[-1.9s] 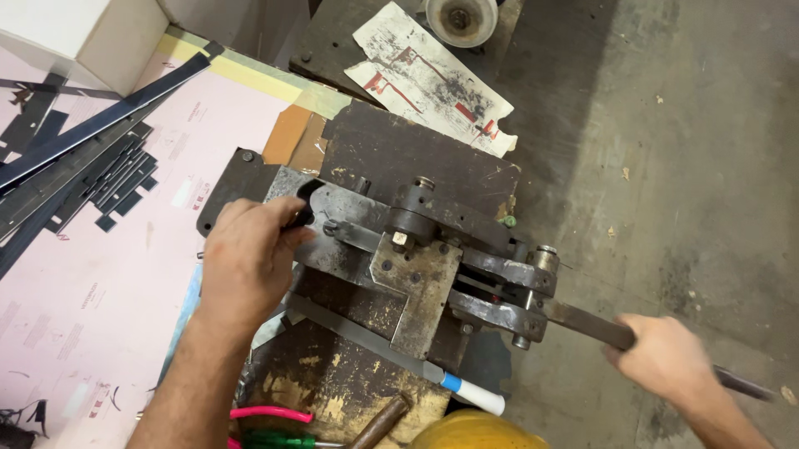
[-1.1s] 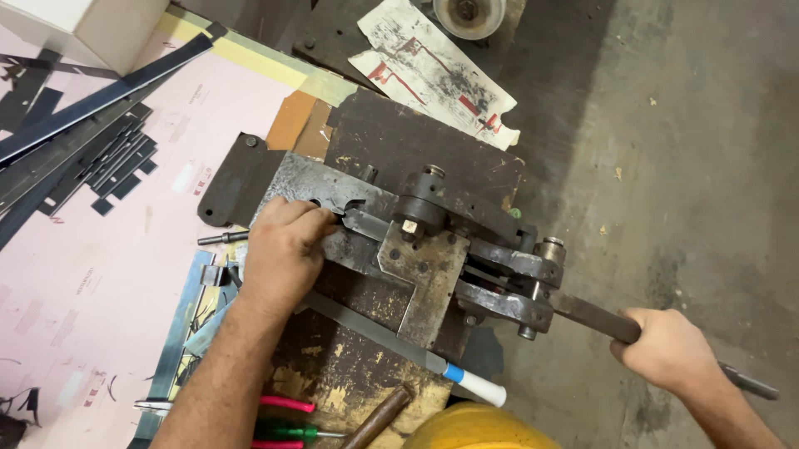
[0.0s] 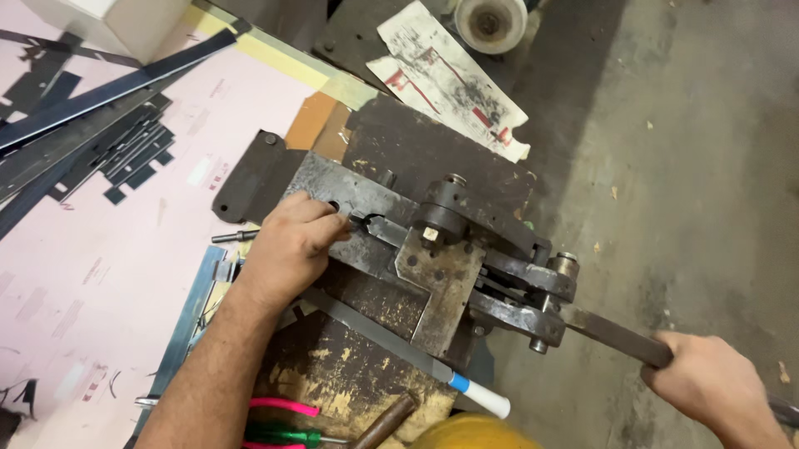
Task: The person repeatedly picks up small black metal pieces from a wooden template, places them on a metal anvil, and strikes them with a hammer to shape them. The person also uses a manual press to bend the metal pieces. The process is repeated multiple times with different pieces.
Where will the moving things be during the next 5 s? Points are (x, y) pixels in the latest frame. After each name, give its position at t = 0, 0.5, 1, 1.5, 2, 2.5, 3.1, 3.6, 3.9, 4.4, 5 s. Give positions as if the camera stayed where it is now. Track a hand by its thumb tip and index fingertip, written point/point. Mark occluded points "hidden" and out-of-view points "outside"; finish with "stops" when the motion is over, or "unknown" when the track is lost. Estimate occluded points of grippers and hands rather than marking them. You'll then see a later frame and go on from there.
bent black metal strip: (362, 221) (366, 231) (360, 227) (361, 224) (359, 225) outside outside outside outside outside outside
long steel press lever: (687, 363) (696, 378) (683, 367) (676, 370) (662, 372) (587, 351) hidden hidden hidden hidden hidden
left hand: (339, 240)/(342, 234) (338, 237)/(347, 231) (337, 234)/(348, 229) (348, 235)/(349, 227) (340, 234)/(343, 229) outside outside outside outside outside outside
right hand: (656, 374)/(652, 364) (647, 374)/(648, 360) (640, 371)/(639, 362) (633, 372)/(633, 362) (619, 371)/(621, 364) (564, 351)/(584, 320) outside outside outside outside outside

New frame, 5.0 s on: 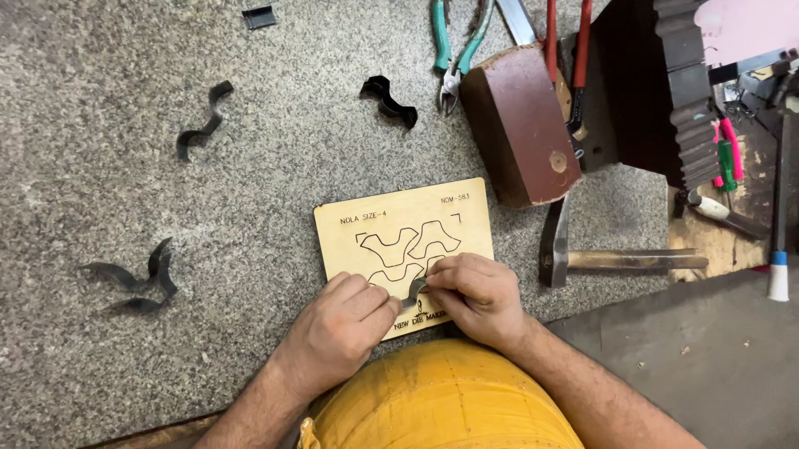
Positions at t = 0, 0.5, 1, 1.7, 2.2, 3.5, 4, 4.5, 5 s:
bent black metal strip: (412, 293) (412, 293) (412, 296) (410, 298) (486, 303) outside outside outside outside
left hand: (391, 318)/(398, 304) (386, 319)/(397, 303) (387, 317)/(389, 300) (384, 315)/(385, 305) (465, 300)/(454, 268) outside outside outside outside
right hand: (434, 291)/(435, 283) (432, 292)/(435, 283) (436, 292)/(436, 284) (434, 291)/(437, 283) (510, 315)/(509, 304) outside outside outside outside

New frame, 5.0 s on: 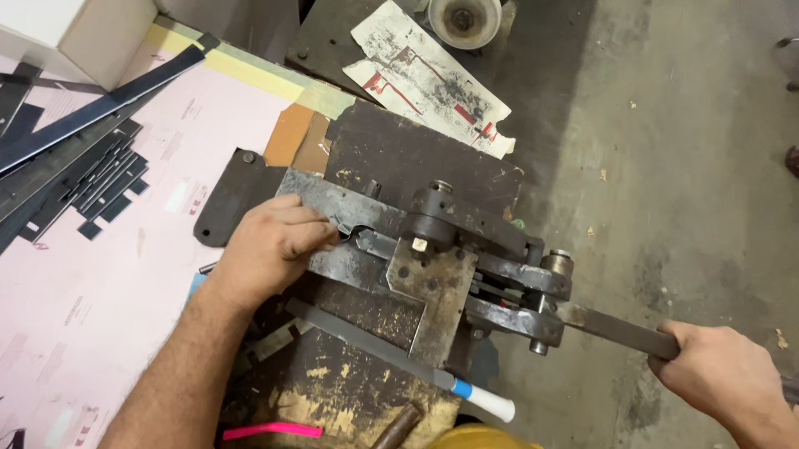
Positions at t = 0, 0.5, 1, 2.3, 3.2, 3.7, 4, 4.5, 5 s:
bent black metal strip: (352, 233) (350, 225) (354, 208) (358, 263) (432, 406) (422, 357) (388, 300) (344, 228) (341, 224)
long steel press lever: (693, 353) (664, 342) (663, 338) (638, 355) (642, 360) (642, 360) (642, 360) (707, 355) (688, 353)
left hand: (326, 242)/(332, 236) (324, 235)/(334, 231) (333, 224)/(337, 214) (338, 297)/(336, 261) (456, 448)/(393, 397) (440, 398)/(384, 297) (375, 278)/(340, 192) (367, 257)/(331, 196) (366, 258)/(328, 197)
right hand: (664, 360)/(670, 359) (632, 350)/(636, 348) (627, 345)/(627, 335) (569, 342)/(580, 305) (470, 447)/(481, 445) (453, 395)/(454, 378) (590, 339)/(624, 291) (686, 362)/(705, 369) (652, 360)/(658, 361)

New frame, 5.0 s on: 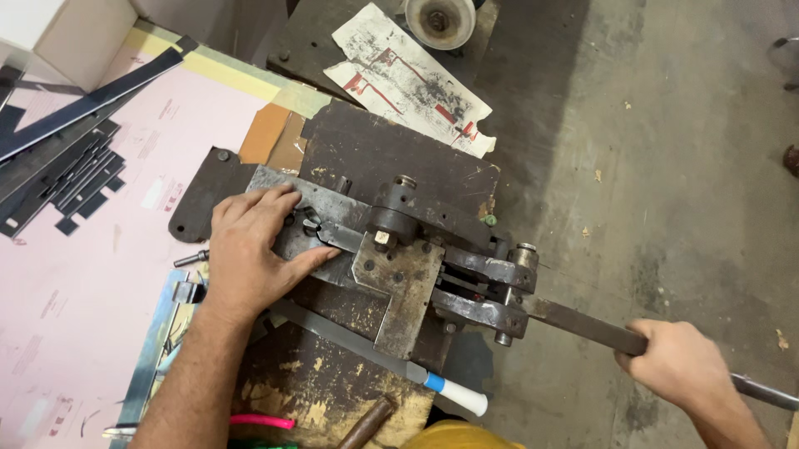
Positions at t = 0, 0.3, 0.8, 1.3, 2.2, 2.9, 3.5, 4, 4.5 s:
bent black metal strip: (308, 222) (309, 224) (309, 220) (307, 222) (313, 223) (299, 436) outside outside outside
long steel press lever: (664, 352) (656, 345) (642, 337) (657, 346) (637, 336) (594, 342) (559, 441) stops
left hand: (334, 255)/(296, 196) (334, 254)/(293, 196) (329, 252)/(290, 198) (322, 254)/(284, 202) (320, 257)/(297, 194) (307, 294)/(293, 211) outside outside outside
right hand: (628, 360)/(635, 361) (621, 350)/(623, 345) (615, 352)/(616, 344) (625, 354)/(627, 340) (614, 345)/(616, 338) (554, 347)/(561, 314) outside outside outside

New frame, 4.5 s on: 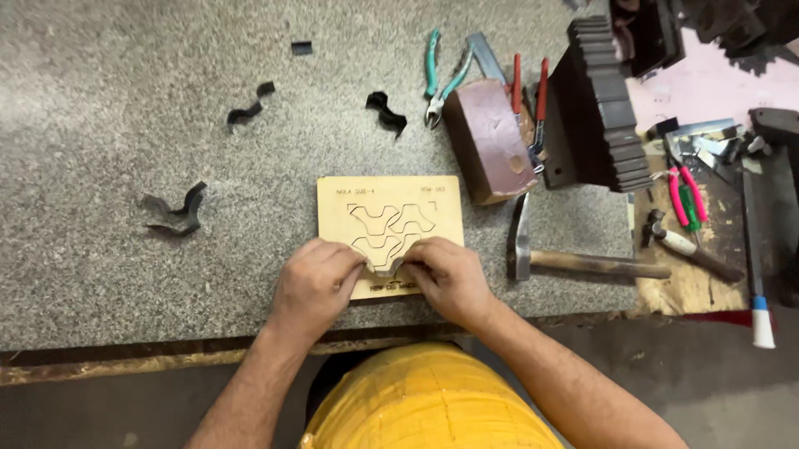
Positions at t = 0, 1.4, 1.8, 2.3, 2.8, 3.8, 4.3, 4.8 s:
bent black metal strip: (383, 269) (389, 259) (389, 258) (427, 252) (577, 251) (657, 171) (650, 172) (643, 170)
large wooden-handled hammer: (581, 264) (581, 264) (581, 264) (581, 264) (605, 269) (744, 320) (702, 272) (686, 266)
left hand: (362, 266)/(361, 259) (368, 255)/(360, 257) (368, 254)/(360, 254) (401, 255)/(396, 235) (568, 230)/(560, 212) (669, 180)/(640, 141) (663, 204)/(636, 149) (660, 205)/(629, 150)
right hand: (408, 270)/(408, 257) (414, 263)/(416, 253) (413, 261)/(417, 253) (462, 262)/(466, 251) (630, 278)/(654, 247) (718, 381)/(716, 345) (694, 343)/(751, 295) (690, 341)/(742, 294)

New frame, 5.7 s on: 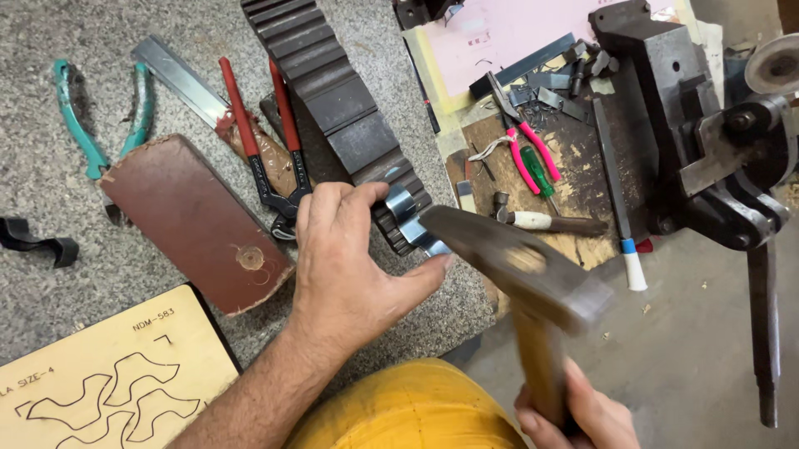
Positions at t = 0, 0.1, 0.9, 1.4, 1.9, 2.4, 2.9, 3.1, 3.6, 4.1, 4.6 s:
bent black metal strip: (412, 222) (410, 223) (410, 225) (409, 231) (186, 356) outside outside outside outside outside outside
large wooden-handled hammer: (534, 318) (503, 309) (510, 312) (503, 293) (469, 315) (425, 313) stops
left hand: (436, 265)/(378, 191) (435, 265)/(378, 191) (433, 265)/(378, 195) (429, 266)/(373, 198) (222, 390)/(120, 322) outside outside outside outside outside outside
right hand: (527, 404)/(559, 356) (526, 405)/(556, 355) (518, 402)/(553, 348) (520, 407)/(550, 345) (510, 377)/(517, 353) (397, 407)/(392, 372) outside/(114, 448) (137, 444)/(122, 440) (146, 444)/(126, 443) (151, 442)/(133, 441) (155, 440)/(137, 438)

